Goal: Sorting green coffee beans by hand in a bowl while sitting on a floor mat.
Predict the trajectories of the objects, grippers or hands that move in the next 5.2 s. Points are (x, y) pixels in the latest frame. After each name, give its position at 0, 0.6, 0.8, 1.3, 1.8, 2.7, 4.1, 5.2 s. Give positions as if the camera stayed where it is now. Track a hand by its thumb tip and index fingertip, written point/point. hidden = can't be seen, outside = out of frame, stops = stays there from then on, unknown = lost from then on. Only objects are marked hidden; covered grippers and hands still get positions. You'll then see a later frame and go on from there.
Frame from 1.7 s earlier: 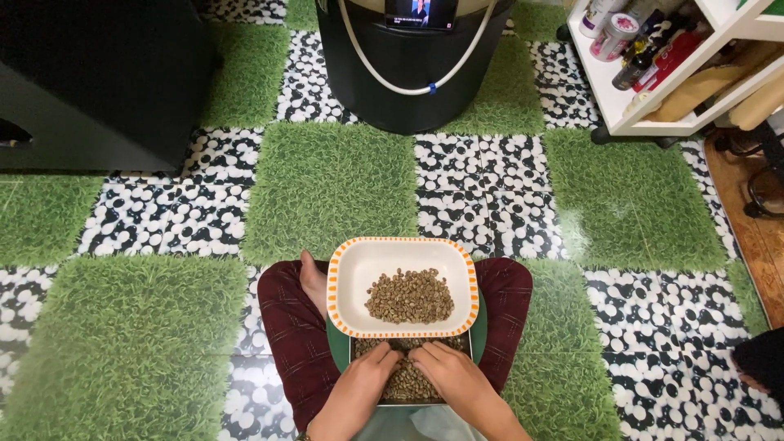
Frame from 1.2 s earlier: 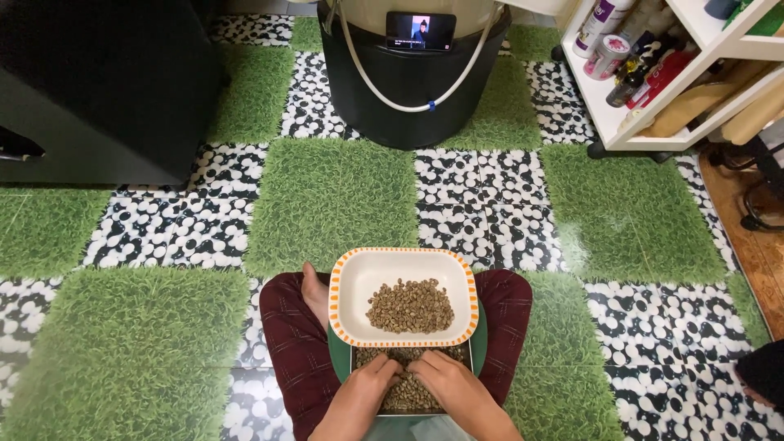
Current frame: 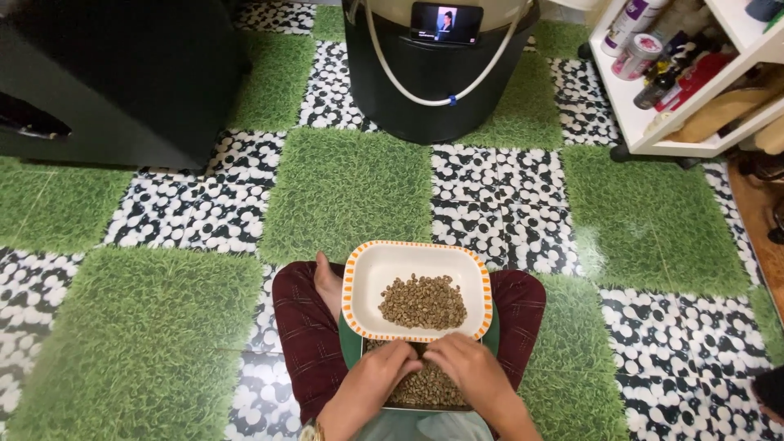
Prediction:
handful of green coffee beans: (419, 354) (422, 309) (422, 310) (420, 306) (425, 314) (422, 366) stops
left hand: (418, 366)/(407, 365) (408, 308)/(397, 305) (406, 307)/(398, 305) (409, 301)/(400, 299) (412, 321)/(405, 314) (412, 376)/(410, 363) stops
right hand: (429, 357)/(433, 352) (437, 313)/(447, 309) (437, 314)/(447, 311) (432, 314)/(445, 313) (442, 318)/(444, 304) (425, 375)/(432, 367) stops

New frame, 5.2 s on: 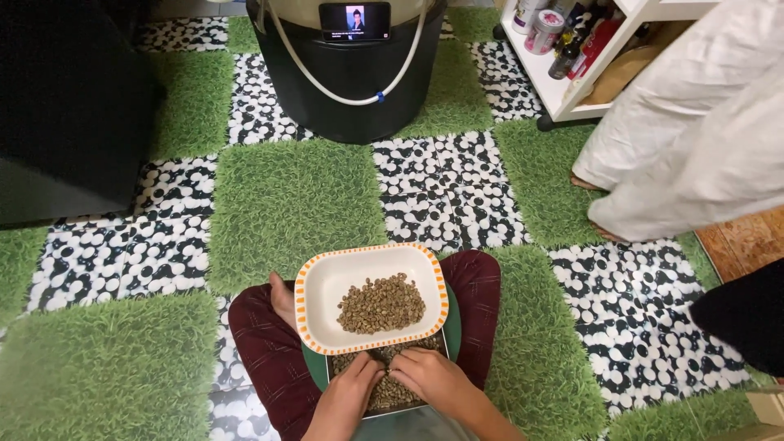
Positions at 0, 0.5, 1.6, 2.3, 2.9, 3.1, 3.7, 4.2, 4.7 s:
handful of green coffee beans: (386, 369) (388, 368) (375, 300) (388, 357) stops
left hand: (380, 379)/(376, 373) (380, 376)/(375, 374) (358, 309)/(344, 311) (378, 366)/(368, 340) (378, 367)/(376, 358) (376, 370)/(376, 361) (383, 373)/(380, 367) (380, 377)/(380, 370) (375, 377)/(381, 361)
right hand: (393, 378)/(398, 374) (395, 377)/(400, 373) (396, 303)/(402, 299) (401, 369)/(406, 349) (391, 367)/(399, 359) (390, 369)/(397, 364) (391, 371)/(398, 366) (397, 374)/(397, 370) (399, 368)/(394, 359)

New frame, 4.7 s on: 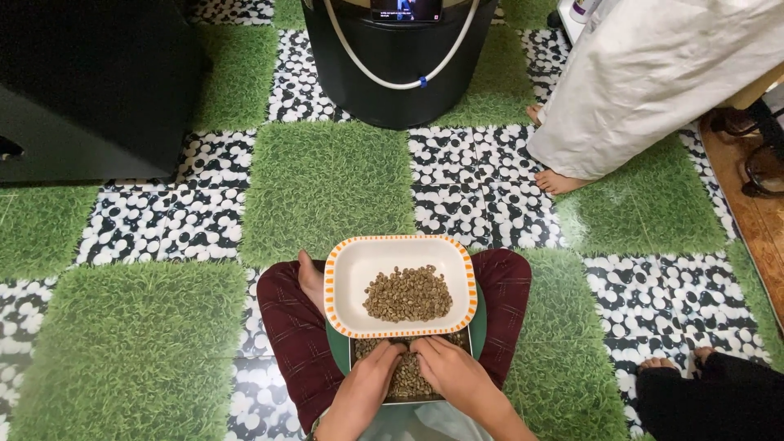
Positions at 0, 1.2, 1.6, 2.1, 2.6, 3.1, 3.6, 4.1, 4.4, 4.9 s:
handful of green coffee beans: (408, 352) (409, 296) (436, 289) (429, 317) (423, 345) (417, 374) stops
left hand: (396, 366)/(403, 351) (389, 307)/(391, 302) (397, 367)/(396, 361) (402, 377)/(393, 362) (407, 387)/(396, 358) (403, 385)/(403, 375) (405, 382)/(407, 363) (411, 379)/(414, 363) stops
right hand: (421, 360)/(417, 351) (431, 295)/(428, 289) (436, 289)/(430, 280) (434, 367)/(431, 363) (427, 379)/(432, 351) (435, 389)/(426, 378) (423, 380)/(413, 363) (426, 377)/(416, 361) (424, 375)/(419, 366) (425, 371)/(418, 365)

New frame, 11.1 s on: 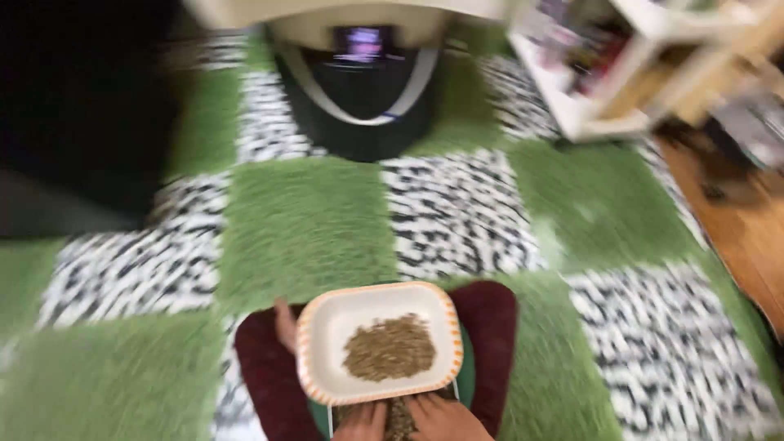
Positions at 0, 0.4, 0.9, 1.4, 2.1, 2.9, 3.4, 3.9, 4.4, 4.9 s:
handful of green coffee beans: hidden (390, 403) (384, 422) (387, 419) (386, 436) outside (389, 374) (386, 437) (385, 434) (340, 362)
left hand: (382, 428)/(380, 393) (384, 427)/(380, 402) (384, 437)/(378, 423) (379, 439)/(382, 427) outside/(382, 433) outside outside outside outside (339, 373)/(332, 369)
right hand: (413, 435)/(409, 391) (397, 423)/(402, 407) (394, 433)/(393, 421) (396, 428)/(405, 421) (392, 437)/(396, 431) (389, 438)/(395, 439) (392, 381)/(392, 371) outside/(401, 419) (393, 437)/(397, 426) (386, 438)/(392, 432)

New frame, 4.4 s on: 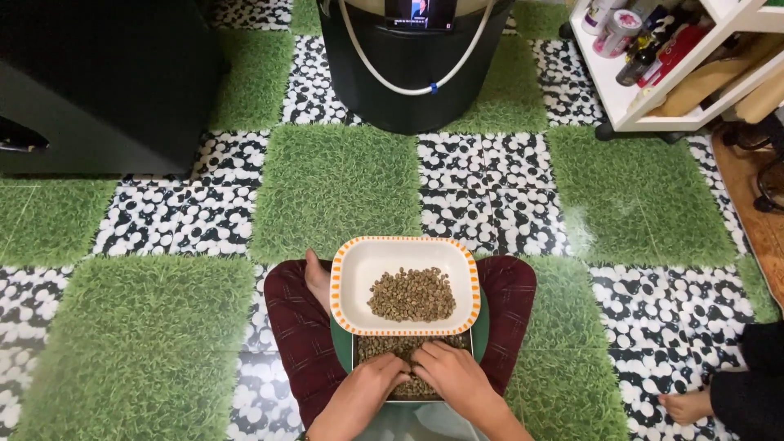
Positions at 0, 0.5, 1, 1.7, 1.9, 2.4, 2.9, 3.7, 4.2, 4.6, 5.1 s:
handful of green coffee beans: (410, 366) (379, 296) (426, 304) (411, 348) (409, 346) (407, 352) (407, 353) (411, 354) (408, 286) (429, 305) (406, 340)
left hand: (407, 380)/(402, 375) (377, 305)/(371, 300) (400, 355)/(387, 350) (398, 362)/(398, 352) (398, 362)/(400, 351) (400, 362)/(396, 357) (399, 363)/(394, 358) (398, 363)/(404, 354) (392, 294)/(390, 282) (412, 357)/(407, 345) (398, 356)/(397, 341)
right hand: (417, 371)/(421, 363) (412, 368)/(418, 365) (428, 307)/(427, 301) (416, 368)/(423, 349) (415, 364)/(421, 356) (415, 362)/(418, 358) (416, 359)/(420, 357) (414, 363)/(419, 360) (421, 294)/(422, 290) (432, 315)/(428, 305) (414, 356)/(422, 350)

